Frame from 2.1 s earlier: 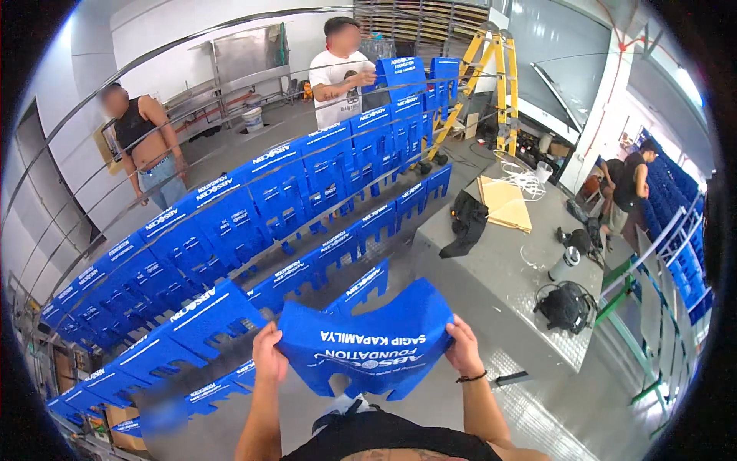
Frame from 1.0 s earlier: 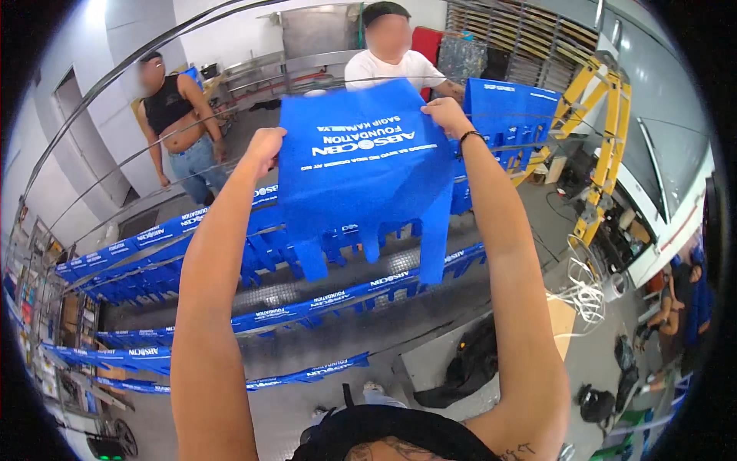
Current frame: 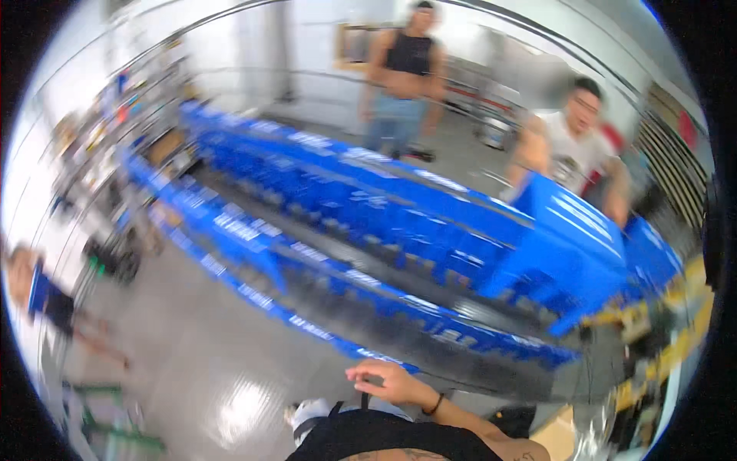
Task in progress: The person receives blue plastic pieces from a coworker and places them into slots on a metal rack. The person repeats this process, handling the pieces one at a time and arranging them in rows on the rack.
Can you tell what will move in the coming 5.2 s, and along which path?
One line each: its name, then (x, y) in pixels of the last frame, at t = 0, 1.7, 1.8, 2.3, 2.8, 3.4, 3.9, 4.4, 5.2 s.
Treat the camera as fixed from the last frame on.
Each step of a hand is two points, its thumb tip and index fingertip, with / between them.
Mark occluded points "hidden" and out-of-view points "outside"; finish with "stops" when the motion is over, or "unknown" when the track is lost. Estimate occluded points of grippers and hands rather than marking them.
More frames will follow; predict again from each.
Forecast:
blue printed bag: hidden (89, 302) (121, 299) (330, 401) (607, 273) (546, 238) (562, 205) (562, 182) (562, 182)
left hand: (269, 454)/(267, 455) (69, 332)/(75, 331) (85, 321)/(94, 323) (256, 331)/(260, 334) (608, 124)/(612, 143) (530, 162)/(531, 170) (532, 152)/(531, 156) (271, 409)/(266, 407) (135, 413)/(136, 415)
right hand: (366, 386)/(358, 371) (105, 284)/(106, 286) (142, 301)/(143, 300) outside unknown

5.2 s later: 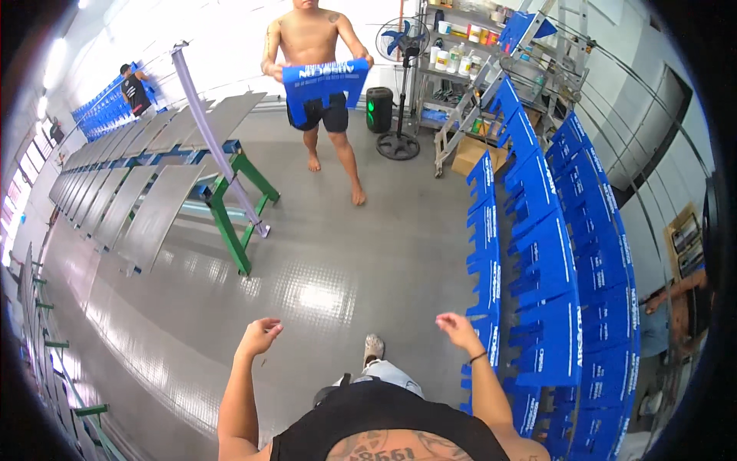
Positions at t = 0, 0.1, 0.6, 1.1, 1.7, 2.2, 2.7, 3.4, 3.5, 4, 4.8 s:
blue printed bag: (325, 86) (325, 86) (362, 125) (496, 275) hidden hidden hidden hidden hidden hidden hidden
left hand: (281, 325)/(276, 320) (275, 294)/(270, 288) (296, 110)/(298, 113) (407, 196)/(406, 205) unknown
right hand: (439, 321)/(438, 319) (432, 269)/(432, 267) (407, 113)/(407, 119) (497, 327)/(492, 324) unknown

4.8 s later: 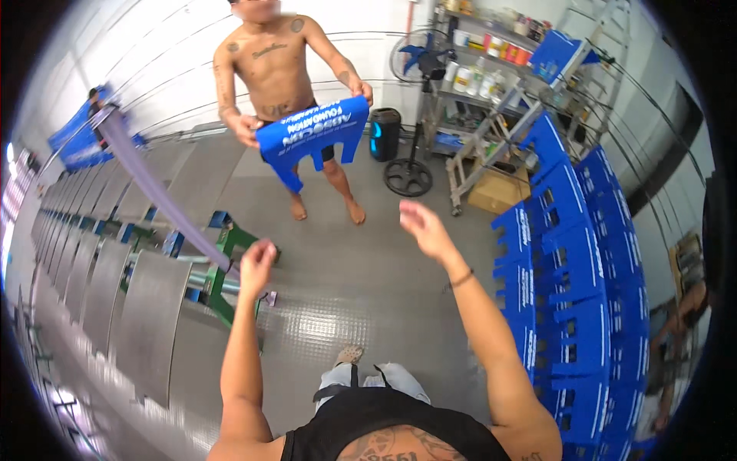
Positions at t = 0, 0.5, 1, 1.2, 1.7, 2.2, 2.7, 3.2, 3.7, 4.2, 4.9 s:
blue printed bag: (313, 136) (355, 190) (494, 395) (532, 445) hidden (656, 411) hidden hidden hidden hidden hidden
blue printed bag: hidden hidden hidden hidden hidden hidden hidden (209, 113) (209, 113) (209, 113) (392, 105)
left hand: (274, 249)/(270, 243) (275, 188)/(277, 189) (460, 339)/(451, 342) (561, 388)/(556, 390) unknown
right hand: (405, 218)/(405, 204) (401, 166)/(402, 170) (494, 442)/(491, 437) outside unknown

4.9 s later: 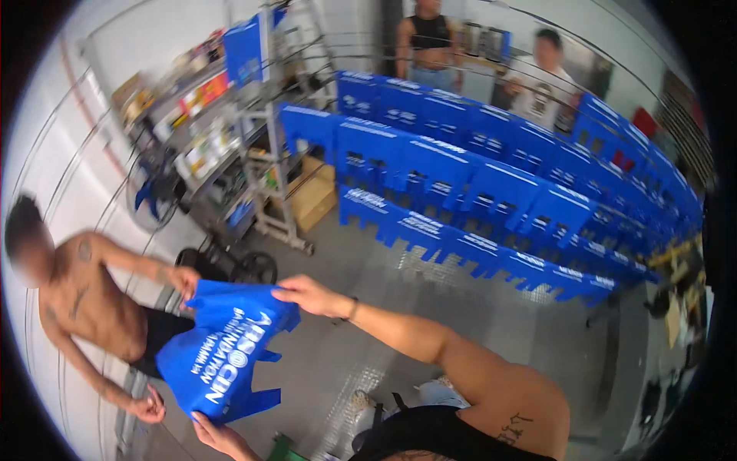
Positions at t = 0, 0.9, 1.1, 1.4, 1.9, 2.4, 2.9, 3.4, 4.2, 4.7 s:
blue printed bag: (225, 349) (603, 183) (616, 138) (621, 101) (591, 80) (554, 87) (542, 91) (565, 94) stops
blue printed bag: hidden hidden hidden hidden hidden hidden hidden (255, 304) (255, 304) (297, 277)
left hand: (196, 413)/(202, 402) (503, 167)/(505, 179) (520, 107)/(516, 112) (541, 28)/(540, 37) (550, 9)/(551, 15) (537, 35)/(541, 44) (535, 40)/(537, 47) (488, 359)/(479, 362) (265, 447)/(258, 448) (252, 421)/(247, 418)
right hand: (278, 295)/(279, 304) (641, 152)/(627, 127) (637, 139)/(627, 118) (627, 123)/(617, 102) (617, 104)/(600, 87) (600, 89)/(594, 81) (601, 92)/(595, 88) (576, 230)/(564, 234) (255, 266)/(246, 260) (294, 279)/(300, 286)

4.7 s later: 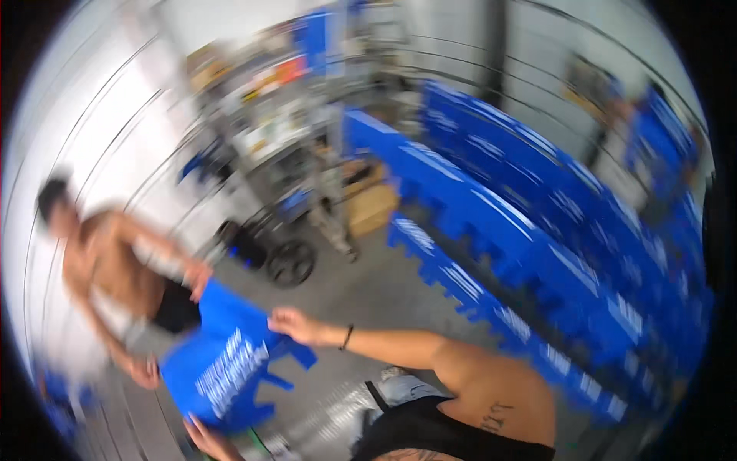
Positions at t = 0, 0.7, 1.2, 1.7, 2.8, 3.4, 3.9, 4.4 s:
blue printed bag: (225, 360) (614, 324) (659, 142) (623, 147) (611, 134) stops
left hand: (194, 409)/(195, 403) (592, 243)/(579, 196) (645, 71)/(642, 61) (616, 90)/(617, 81) (604, 132)/(603, 126) (532, 385)/(526, 386) (505, 372)/(501, 372) (462, 362)/(457, 361)
right hand: (276, 322)/(281, 327) (666, 330)/(676, 300) unknown

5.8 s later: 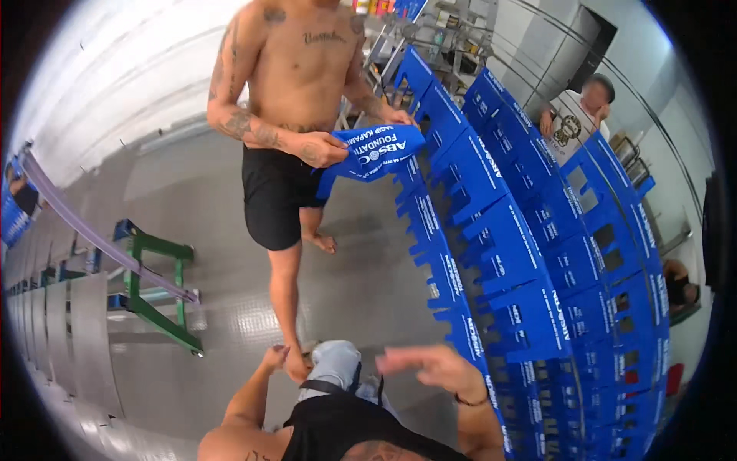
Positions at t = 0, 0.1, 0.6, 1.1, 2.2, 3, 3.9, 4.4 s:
blue printed bag: (374, 152) (374, 152) (374, 152) (374, 152) (248, 109) (550, 94) (573, 115) (590, 86)
left hand: (285, 348)/(284, 353) (302, 345)/(300, 349) (234, 343)/(226, 343) (349, 366)/(351, 356) (187, 186)/(194, 190) (530, 23)/(535, 30) (568, 78)/(567, 81) (510, 49)/(508, 49)
right hand: (425, 385)/(397, 367) (385, 341)/(376, 319) (347, 360)/(343, 360) (353, 398)/(353, 395) (276, 130)/(275, 136) (609, 96)/(602, 93) (602, 135)/(600, 138) (604, 142)/(606, 139)

